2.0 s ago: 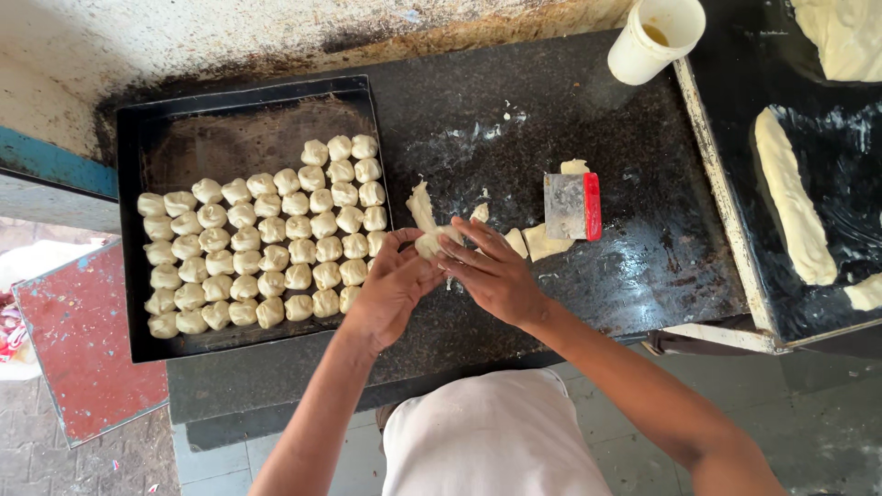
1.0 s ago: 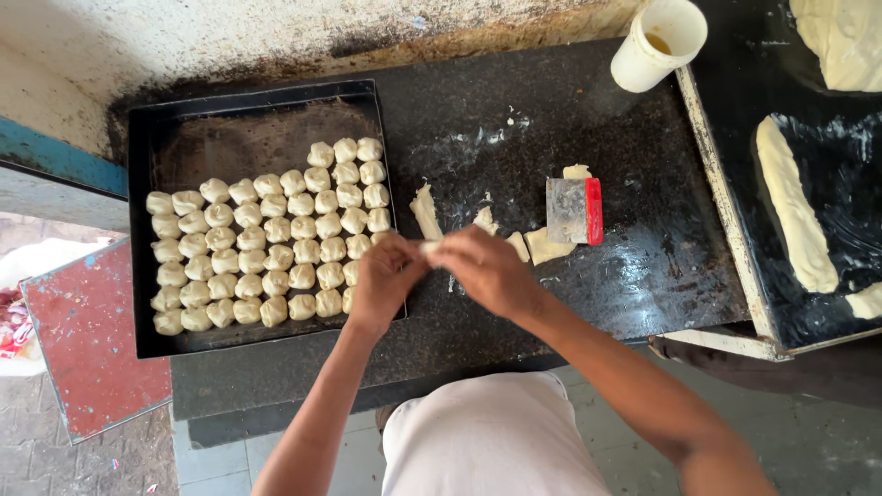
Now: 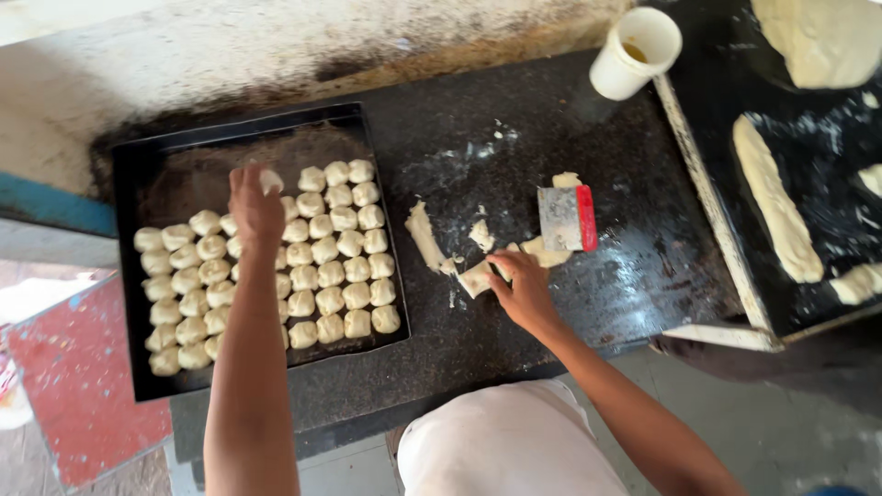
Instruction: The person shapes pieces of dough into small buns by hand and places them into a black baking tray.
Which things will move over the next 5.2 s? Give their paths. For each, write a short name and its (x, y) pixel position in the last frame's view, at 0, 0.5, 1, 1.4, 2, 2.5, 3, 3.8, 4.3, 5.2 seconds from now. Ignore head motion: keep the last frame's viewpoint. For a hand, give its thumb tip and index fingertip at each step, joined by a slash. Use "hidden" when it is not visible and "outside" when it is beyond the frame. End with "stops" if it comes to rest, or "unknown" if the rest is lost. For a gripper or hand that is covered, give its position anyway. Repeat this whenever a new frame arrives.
small dough piece: (477, 278) (435, 280) (406, 291) (419, 276) (395, 261) (409, 270) hidden hidden (253, 196) (253, 196)
small dough piece: (513, 249) (513, 249) (513, 249) (513, 249) (513, 249) (513, 249) (503, 252) (491, 254) (396, 261) (426, 271)
left hand: (278, 193)/(273, 173) (431, 286)/(426, 264) (401, 290)/(401, 271) (413, 280)/(422, 262) (403, 272)/(397, 258) (403, 274)/(404, 247) (356, 247)/(372, 235) (340, 202)/(307, 156) (402, 269)/(401, 252) (414, 274)/(408, 263)
right hand: (483, 277)/(486, 258) (450, 288)/(453, 270) (423, 290)/(417, 274) (432, 303)/(420, 281) (453, 309)/(447, 283) (431, 302)/(414, 285) (471, 242)/(451, 237) (499, 262)/(489, 241) (446, 286)/(438, 275) (435, 298)/(432, 281)

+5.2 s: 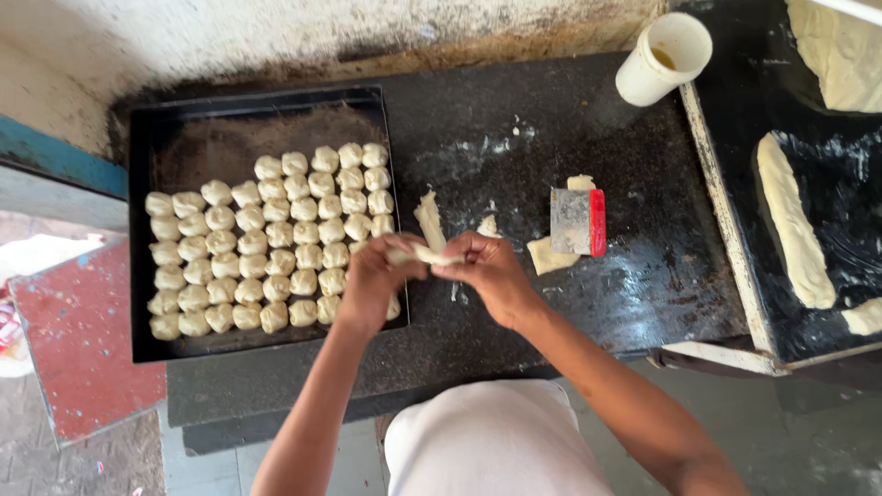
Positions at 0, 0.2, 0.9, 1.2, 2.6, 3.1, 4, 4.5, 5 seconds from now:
dough scraper with red handle: (577, 222) (577, 222) (577, 222) (577, 222) (577, 222) (580, 209) (550, 230) (555, 218) (555, 218)
small dough piece: (430, 255) (399, 233) (419, 267) hidden (239, 176) stops
flat dough piece: (550, 256) (550, 256) (550, 256) (550, 256) (505, 275) (480, 278) (432, 266) (412, 273) (442, 270)
left hand: (419, 259)/(413, 248) (404, 249)/(399, 233) (425, 274)/(428, 239) (329, 221)/(337, 200) (483, 301)/(468, 258) (468, 298)/(452, 270) (429, 258)/(440, 263) (413, 272)/(414, 248) (425, 271)/(432, 249)
right hand: (437, 285)/(436, 268) (454, 317)/(456, 274) (422, 268)/(418, 233) (491, 237)/(479, 229) (511, 274)/(522, 246) (562, 246)/(566, 213) (551, 214)/(580, 195) (434, 280)/(429, 261) (445, 285)/(435, 257)

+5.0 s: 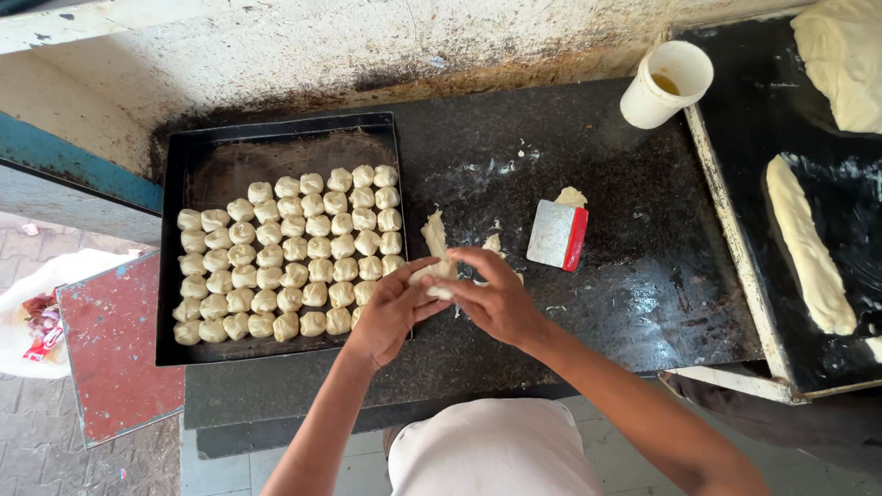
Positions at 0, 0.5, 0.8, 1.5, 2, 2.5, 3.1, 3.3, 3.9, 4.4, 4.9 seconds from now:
flat dough piece: (436, 277) (417, 263) (432, 288) (373, 252) (299, 220) (230, 189) stops
small dough piece: (505, 285) (505, 285) (505, 285) (505, 285) (505, 285) (426, 263) (421, 264) (427, 265) (421, 264) (433, 260) (412, 246)
left hand: (428, 282)/(436, 261) (426, 274)/(421, 258) (438, 292)/(437, 278) (367, 257)/(383, 244) (252, 195)/(233, 175) (431, 273)/(438, 257) (426, 276)/(427, 251) (415, 278)/(419, 248) (424, 285)/(429, 260) (426, 274)/(429, 248) (414, 250)/(406, 229)
right hand: (446, 295)/(436, 268) (468, 326)/(473, 315) (460, 293)/(454, 276) (456, 263)/(446, 254) (530, 289)/(538, 278) (462, 284)/(435, 269) (446, 270)/(432, 255) (444, 268)/(432, 251) (438, 267)/(434, 243) (445, 281)/(440, 268) (460, 295)/(459, 265)

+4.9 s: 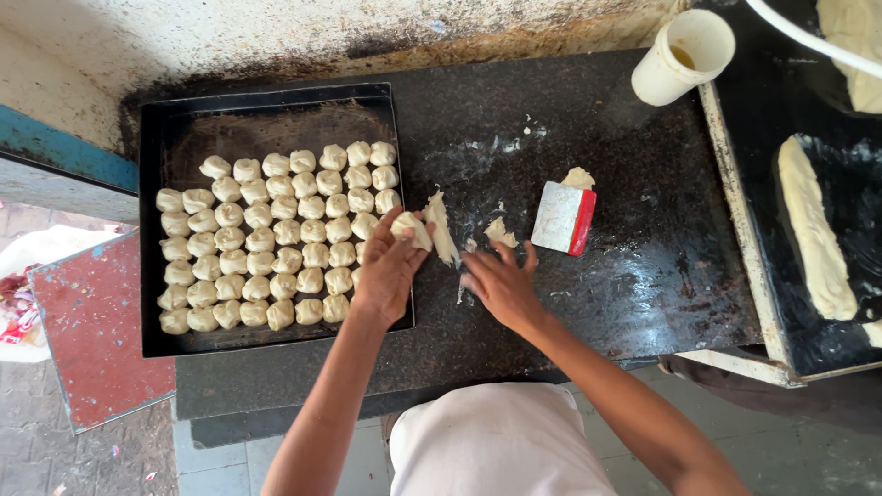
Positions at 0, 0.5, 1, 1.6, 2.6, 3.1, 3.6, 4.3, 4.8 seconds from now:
small dough piece: (409, 230) (394, 235) (427, 265) hidden (185, 178) stops
ragged dough strip: (440, 226) (440, 226) (440, 226) (440, 226) (454, 265) (442, 256) (444, 255) (442, 282) (402, 288)
left hand: (410, 233)/(401, 210) (397, 234)/(396, 215) (417, 263)/(428, 233) (188, 164)/(185, 163) (454, 282)/(456, 262) (440, 266)/(439, 232) (441, 283)/(444, 252) (436, 287)/(433, 270) (401, 296)/(393, 268)
right hand: (457, 279)/(457, 249) (448, 306)/(449, 291) (424, 262)/(426, 239) (488, 260)/(482, 253) (457, 266)/(458, 252) (457, 268)/(450, 244) (456, 266)/(450, 242) (457, 295)/(455, 264) (463, 264)/(461, 248)

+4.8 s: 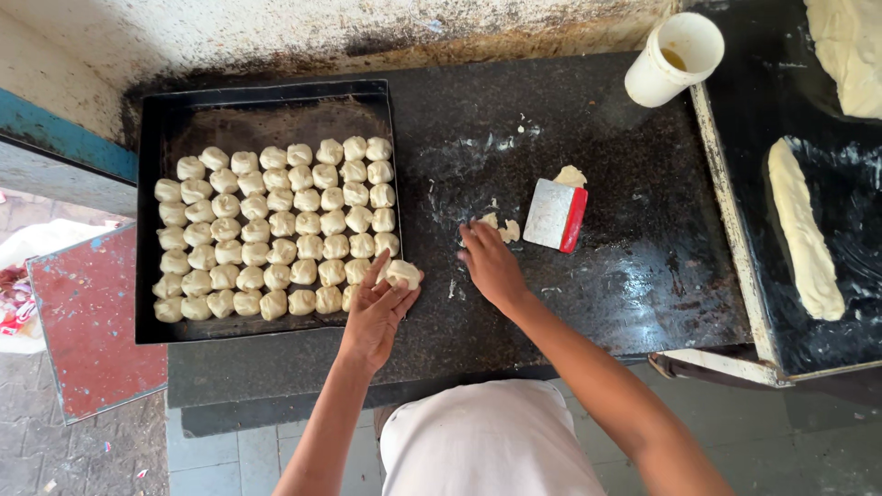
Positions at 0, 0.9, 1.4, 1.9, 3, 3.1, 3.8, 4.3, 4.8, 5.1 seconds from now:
dough scraper with red handle: (555, 215) (555, 215) (555, 215) (555, 215) (477, 199) (450, 188) (450, 188) (444, 189) (433, 175) (454, 205)
ragged dough strip: (401, 274) (402, 285) (177, 157) (172, 173) stops
small dough scrap: (502, 229) (502, 229) (502, 229) (486, 226) (465, 282) (460, 266) (450, 264) stops
flat dough piece: (569, 176) (569, 176) (569, 176) (569, 176) (569, 176) (543, 202) (502, 280) (472, 306) stops
left hand: (401, 284)/(394, 259) (396, 296)/(406, 261) (186, 170)/(175, 149) (329, 220)/(303, 184) (477, 294)/(475, 267) (478, 302)/(472, 266) (476, 300)/(473, 281) (474, 339)/(466, 305) (378, 334)/(365, 316) (395, 349)/(393, 336)
right hand: (463, 257)/(461, 241) (413, 278)/(405, 258) (506, 280)/(503, 272) (482, 236)/(486, 218) (526, 191)/(541, 183) (550, 185)/(567, 173) (525, 262)/(537, 248) (441, 187)/(486, 143) (444, 190)/(468, 146) (470, 206)/(475, 205)

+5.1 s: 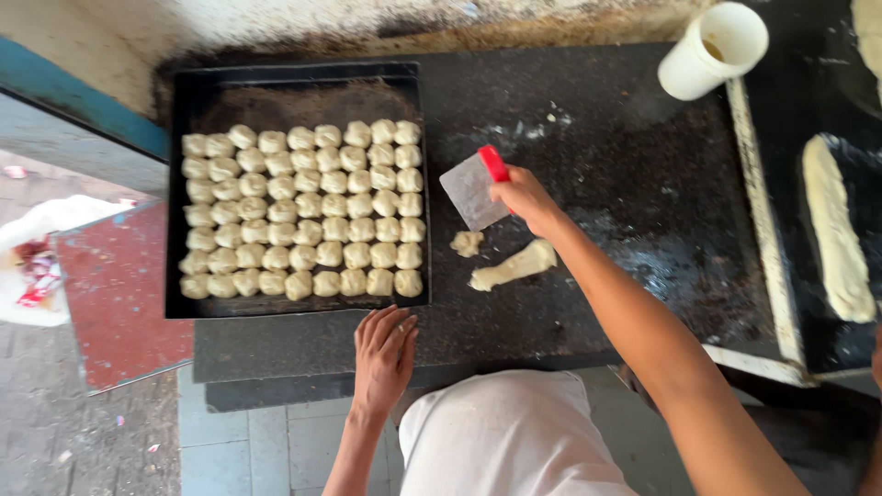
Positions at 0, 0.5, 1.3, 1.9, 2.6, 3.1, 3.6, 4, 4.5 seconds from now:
dough scraper with red handle: (477, 189) (581, 225) stops
flat dough piece: (513, 266) (518, 276) (464, 258) (465, 293) (398, 278) (413, 243) (377, 239) (380, 240) (362, 288)
left hand: (415, 330)/(413, 316) (498, 284)/(509, 268) (466, 253)/(465, 239) (461, 289)/(461, 250) (431, 276)/(430, 257) (420, 244)/(416, 241) (406, 244)/(400, 223) (394, 239)/(395, 219) (406, 290)/(410, 252)
right hand: (492, 191)/(497, 190) (578, 215)/(591, 209) (478, 295)/(483, 291) (479, 275)/(473, 263) (440, 265)/(437, 255) (453, 260)/(456, 229) (424, 275)/(416, 264) (462, 289)/(462, 261) (407, 271)/(406, 235)

